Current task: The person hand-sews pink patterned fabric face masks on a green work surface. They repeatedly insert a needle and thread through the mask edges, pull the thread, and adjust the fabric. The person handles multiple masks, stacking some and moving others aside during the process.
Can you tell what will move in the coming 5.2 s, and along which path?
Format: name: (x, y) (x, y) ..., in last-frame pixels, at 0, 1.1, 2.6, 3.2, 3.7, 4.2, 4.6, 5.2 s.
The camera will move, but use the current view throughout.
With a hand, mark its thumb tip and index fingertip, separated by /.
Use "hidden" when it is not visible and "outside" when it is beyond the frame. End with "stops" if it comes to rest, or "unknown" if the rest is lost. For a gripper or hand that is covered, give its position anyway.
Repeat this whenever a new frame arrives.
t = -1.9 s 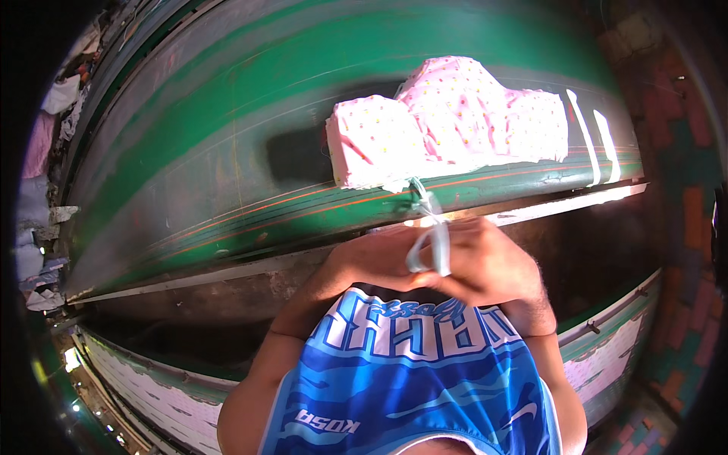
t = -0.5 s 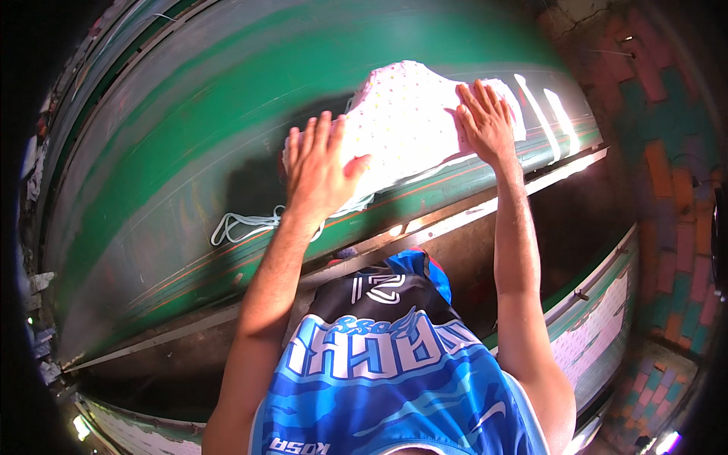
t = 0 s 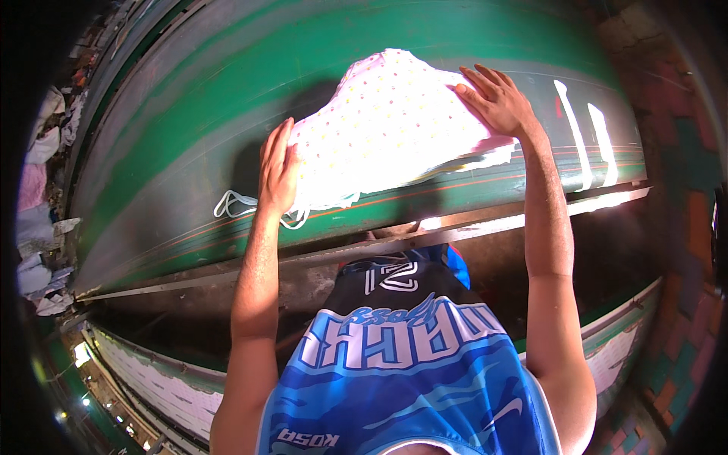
stack of pink dotted fabric pieces: (389, 127) (428, 128) (417, 140) (390, 153) (384, 152) (373, 149) (356, 149) (355, 160)
left hand: (293, 146)/(286, 121) (502, 127)/(475, 121) (478, 129)/(470, 128) (450, 82)/(449, 93) (464, 117)/(460, 111) (482, 145)/(474, 130) (476, 122)/(463, 127) (470, 102)/(462, 100)
right hand: (458, 92)/(466, 69) (531, 148)/(518, 140) (506, 147)/(500, 138) (474, 154)/(476, 131) (479, 154)/(480, 132) (485, 144)/(495, 120) (483, 145)/(488, 143) (499, 141)/(505, 139)

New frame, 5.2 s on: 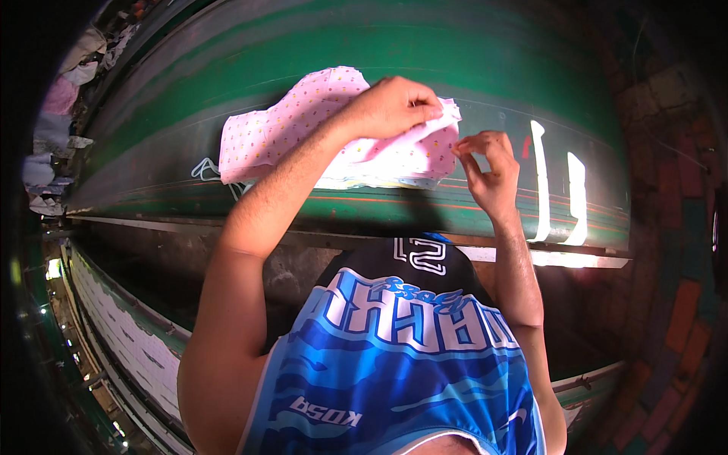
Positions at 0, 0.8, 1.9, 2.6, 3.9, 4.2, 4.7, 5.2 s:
stack of pink dotted fabric pieces: (330, 127) (340, 135) (344, 134) (336, 133) stops
left hand: (437, 115)/(434, 116) (423, 142)/(433, 139) (421, 129)/(415, 128) (397, 114)/(399, 107) (406, 122)/(415, 126) (418, 135)/(416, 133) (409, 110)/(406, 116) (408, 130)/(411, 114)
right hand: (458, 152)/(460, 148) (447, 166)/(444, 158) (440, 122)/(443, 118) (444, 159)/(442, 158) (442, 129)/(445, 126) (427, 110)/(435, 108) (438, 168)/(447, 157) (446, 165)/(446, 156)

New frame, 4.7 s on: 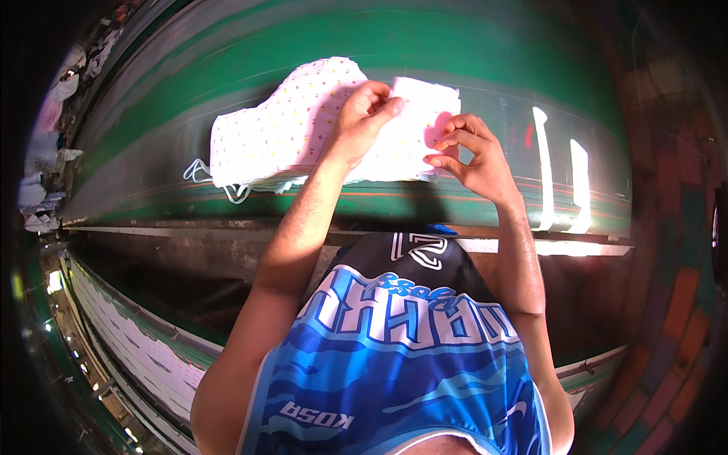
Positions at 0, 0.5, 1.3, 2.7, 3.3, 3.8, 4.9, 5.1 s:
left hand: (399, 98)/(396, 104) (398, 118)/(402, 102) (390, 107)/(385, 69) (427, 165)/(425, 150) (408, 139)/(417, 132) (396, 109)/(392, 100) (378, 99)/(372, 93) (414, 141)/(415, 130)
right hand: (431, 157)/(440, 145) (440, 153)/(439, 144) (420, 127)/(426, 119) (439, 158)/(444, 147) (442, 165)/(446, 142) (439, 159)/(438, 152) (445, 158)/(445, 152) (445, 153)/(442, 149)

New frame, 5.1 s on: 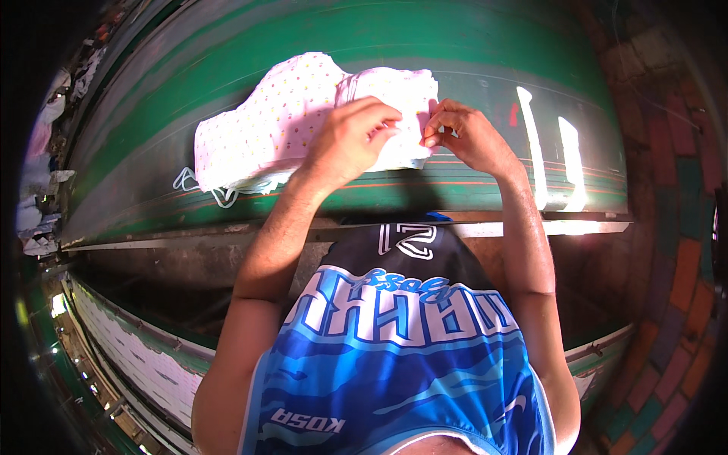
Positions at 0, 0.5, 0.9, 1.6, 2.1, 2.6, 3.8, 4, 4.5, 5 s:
left hand: (395, 129)/(395, 117) (396, 139)/(399, 133) (400, 136)/(399, 132) (404, 134)/(398, 127) (368, 94)/(362, 91) (359, 97)/(383, 78) (368, 91)/(360, 64) (365, 84)/(362, 64) (412, 130)/(410, 112) (405, 122)/(411, 108)
right hand: (429, 138)/(426, 134) (442, 133)/(445, 128) (437, 146)/(441, 136) (432, 143)/(428, 135) (436, 144)/(438, 141) (435, 145)/(435, 141) (385, 72)/(383, 57) (426, 95)/(426, 81) (441, 145)/(444, 133) (436, 132)/(429, 117)

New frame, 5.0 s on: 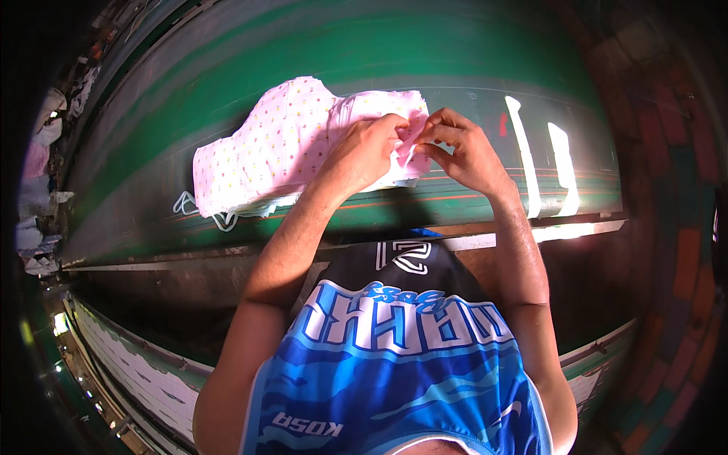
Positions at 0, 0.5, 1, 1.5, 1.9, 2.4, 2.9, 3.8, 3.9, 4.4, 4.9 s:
stack of pink dotted fabric pieces: (307, 146) (305, 145) (299, 146) (304, 146) (303, 147) (304, 146) (302, 147) (296, 148) (294, 147) (288, 151) (300, 146)
left hand: (394, 142)/(400, 128) (399, 131)/(395, 108) (361, 107)/(355, 88) (397, 153)/(401, 138) (402, 159)/(400, 147) (392, 148)/(398, 142) (389, 146)/(389, 145) (380, 120)/(367, 119) (378, 116)/(364, 116) (348, 100)/(340, 102) (399, 158)/(391, 151)
right hand: (424, 149)/(417, 136) (415, 124)/(418, 112) (417, 161)/(419, 151) (423, 151)/(420, 147) (425, 157)/(426, 150) (406, 165)/(412, 133) (401, 150)/(411, 126) (415, 152)/(416, 143) (412, 152)/(417, 145) (385, 112)/(388, 101) (409, 104)/(414, 93)

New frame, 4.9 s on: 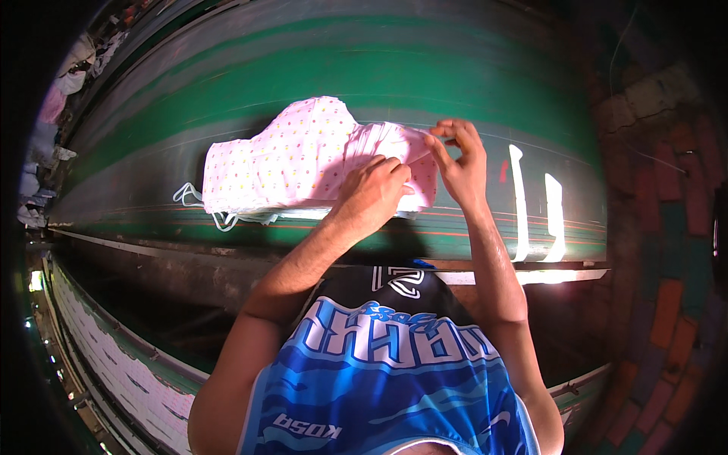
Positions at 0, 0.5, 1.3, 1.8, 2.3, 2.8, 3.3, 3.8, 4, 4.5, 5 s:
left hand: (407, 189)/(401, 181) (396, 178)/(395, 175) (384, 134)/(374, 124) (399, 204)/(399, 189) (388, 155)/(375, 151) (389, 128)/(368, 121) (405, 200)/(411, 189) (407, 199)/(407, 193) (410, 199)/(409, 194) (419, 191)/(412, 178) (388, 138)/(381, 135)
right hand: (426, 141)/(431, 131) (412, 201)/(417, 180) (418, 191)/(422, 179) (424, 195)/(423, 187) (434, 172)/(435, 165) (420, 192)/(423, 185) (432, 189)/(435, 183) (430, 210)/(429, 197) (431, 204)/(431, 194) (435, 190)/(435, 183) (436, 183)/(435, 176)

